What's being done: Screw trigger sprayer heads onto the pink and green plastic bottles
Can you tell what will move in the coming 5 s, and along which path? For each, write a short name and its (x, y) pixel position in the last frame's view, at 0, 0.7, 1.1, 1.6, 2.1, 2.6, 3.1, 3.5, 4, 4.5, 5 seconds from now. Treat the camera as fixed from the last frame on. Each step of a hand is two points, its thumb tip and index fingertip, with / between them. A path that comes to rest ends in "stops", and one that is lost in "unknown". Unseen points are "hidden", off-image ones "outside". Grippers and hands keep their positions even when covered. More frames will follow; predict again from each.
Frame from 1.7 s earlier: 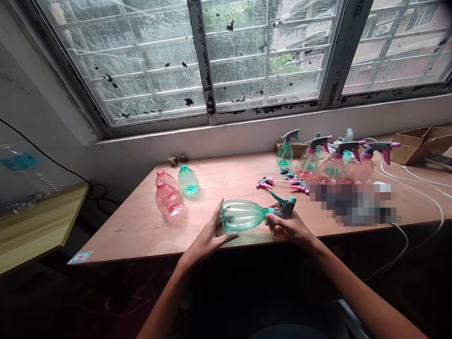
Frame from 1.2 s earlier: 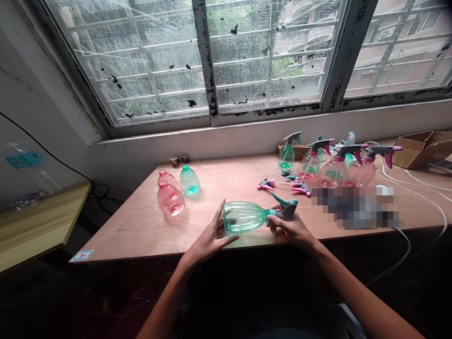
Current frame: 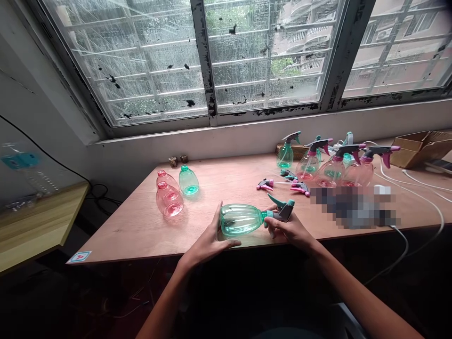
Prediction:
left hand: (239, 241)/(221, 199) (238, 236)/(225, 200) stops

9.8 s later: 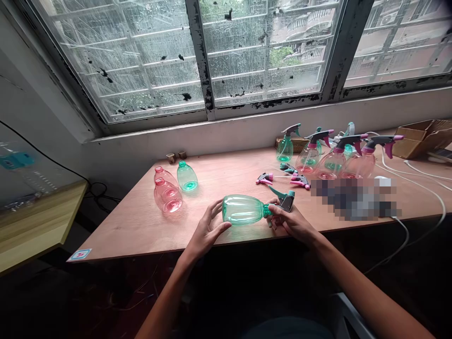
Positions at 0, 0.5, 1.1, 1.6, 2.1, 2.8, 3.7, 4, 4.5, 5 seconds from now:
green plastic bottle: (243, 209) (242, 210) (243, 212) (245, 212) (243, 213) (240, 218) (235, 220) (238, 232) (230, 237) (223, 202)
teal and grey trigger sprayer head: (285, 202) (284, 203) (284, 203) (285, 202) (285, 204) (286, 215) (283, 219) hidden (279, 236) (246, 172)
left hand: (230, 225)/(224, 197) (232, 227)/(224, 197) (231, 227)/(226, 199) (233, 230)/(227, 199) (233, 227)/(226, 202) (212, 219)/(219, 200) (222, 225)/(219, 202) (211, 218)/(230, 208) (206, 224)/(217, 216) (215, 213)/(211, 200)
right hand: (269, 206)/(269, 207) (268, 208)/(269, 209) (268, 207)/(269, 209) (269, 205)/(271, 209) (268, 207)/(269, 209) (266, 229)/(267, 219) (267, 228)/(264, 225) (266, 257)/(265, 240) (258, 235)/(258, 235) (231, 211)/(232, 192)

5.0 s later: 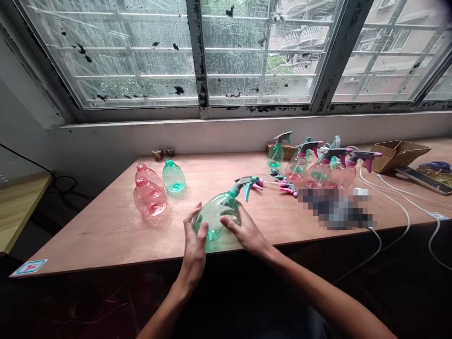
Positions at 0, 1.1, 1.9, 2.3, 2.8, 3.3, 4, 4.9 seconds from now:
green plastic bottle: (216, 216) (258, 158) stops
teal and grey trigger sprayer head: (245, 184) (260, 142) stops
pink plastic bottle: (150, 198) (150, 198) (153, 206) (224, 216) (218, 217) (223, 219) (223, 216) (230, 220)
pink and grey trigger sprayer head: (256, 182) (256, 182) (256, 182) (248, 187) (340, 172) (332, 195) (262, 214) (270, 223)
left hand: (203, 222)/(201, 207) (229, 239)/(227, 220) (164, 203)/(146, 188) (233, 226)/(216, 198) (222, 231)/(212, 204) (222, 233)/(215, 203) (225, 227)/(208, 203) (231, 242)/(213, 201)
right hand: (222, 220)/(224, 199) (254, 159)/(270, 150) (265, 184)/(261, 176) (246, 190)/(246, 180) (316, 181)/(313, 171) (305, 196)/(306, 189) (260, 214)/(255, 205) (257, 222)/(255, 218)

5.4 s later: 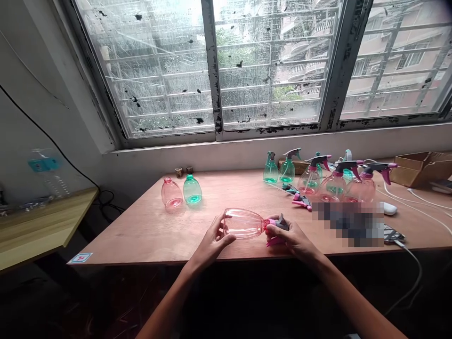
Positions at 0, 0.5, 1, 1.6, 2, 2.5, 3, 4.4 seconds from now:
left hand: (234, 231)/(233, 215) (235, 241)/(225, 207) (238, 245)/(226, 209) (241, 241)/(226, 206) (239, 237)/(231, 208) (240, 242)/(227, 207) stops

